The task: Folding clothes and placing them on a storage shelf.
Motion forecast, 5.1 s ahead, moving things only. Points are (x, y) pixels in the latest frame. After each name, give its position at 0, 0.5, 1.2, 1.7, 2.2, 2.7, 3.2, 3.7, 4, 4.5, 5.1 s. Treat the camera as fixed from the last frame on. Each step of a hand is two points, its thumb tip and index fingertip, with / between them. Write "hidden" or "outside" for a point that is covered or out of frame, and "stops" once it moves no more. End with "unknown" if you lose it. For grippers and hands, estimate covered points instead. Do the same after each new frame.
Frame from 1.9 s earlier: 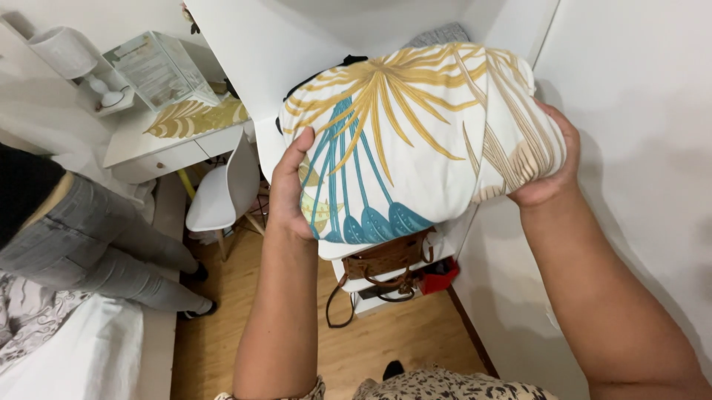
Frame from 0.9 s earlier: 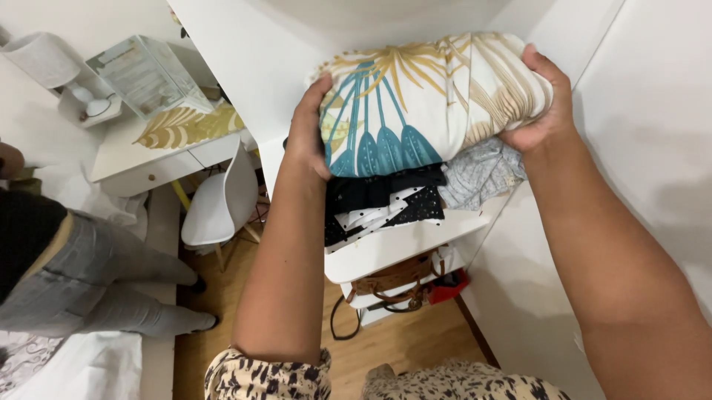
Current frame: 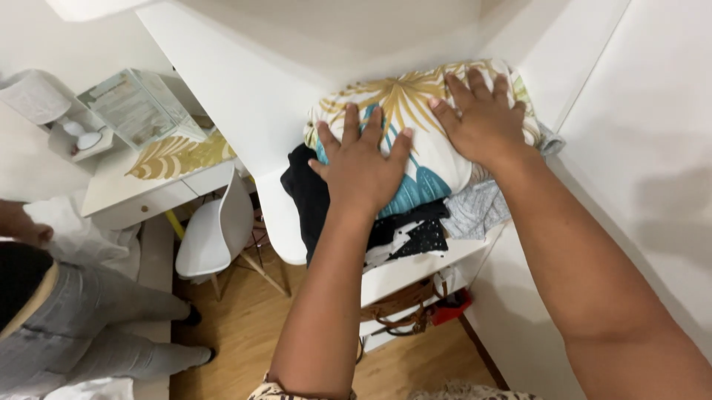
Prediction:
folded leaf-print sheet: (421, 128) (414, 128) (447, 137) (447, 137) (447, 137) (447, 137) hidden hidden hidden hidden hidden
left hand: (410, 134)/(376, 110) (409, 135)/(372, 113) (523, 226)/(485, 157) outside/(701, 291) outside outside outside unknown
right hand: (435, 101)/(452, 73) (430, 103)/(448, 73) (529, 231)/(547, 167) (695, 396)/outside outside outside outside unknown

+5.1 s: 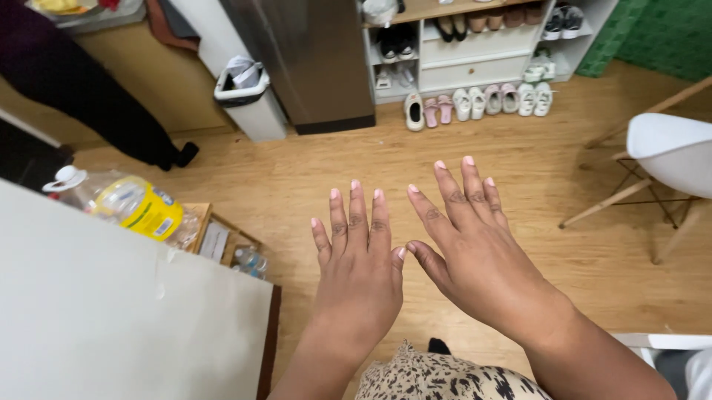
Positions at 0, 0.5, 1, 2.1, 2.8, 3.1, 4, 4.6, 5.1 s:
left hand: (399, 250)/(375, 196) (492, 218)/(481, 160) (508, 193)/(507, 134) (517, 153)/(539, 98) (599, 108)/(627, 61) (663, 94)/(699, 49) (689, 60)/outside (659, 18)/outside (657, 15)/outside
right hand: (413, 250)/(412, 190) (513, 221)/(528, 163) (525, 192)/(544, 142) (529, 156)/(572, 119) (619, 105)/(661, 66) (670, 100)/outside (697, 73)/outside (670, 29)/outside (675, 19)/outside

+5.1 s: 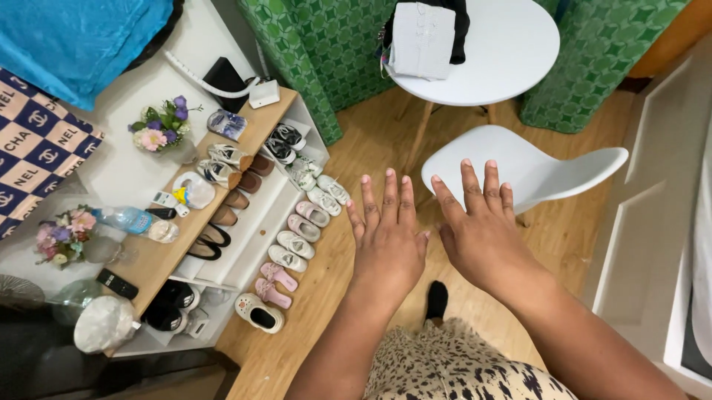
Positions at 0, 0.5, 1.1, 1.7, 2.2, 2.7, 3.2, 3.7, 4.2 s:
left hand: (425, 235)/(402, 179) (423, 168)/(400, 116) (459, 121)/(439, 70) (474, 118)/(457, 66) (458, 104)/(440, 59) (427, 74)/(412, 31) (416, 70)/(404, 32) (419, 58)/(405, 24) (418, 62)/(398, 37)
right hand: (444, 229)/(435, 180) (429, 163)/(421, 118) (462, 118)/(461, 75) (482, 115)/(487, 72) (466, 104)/(468, 62) (440, 75)/(448, 38) (432, 66)/(445, 33) (438, 63)/(450, 32) (436, 67)/(445, 40)

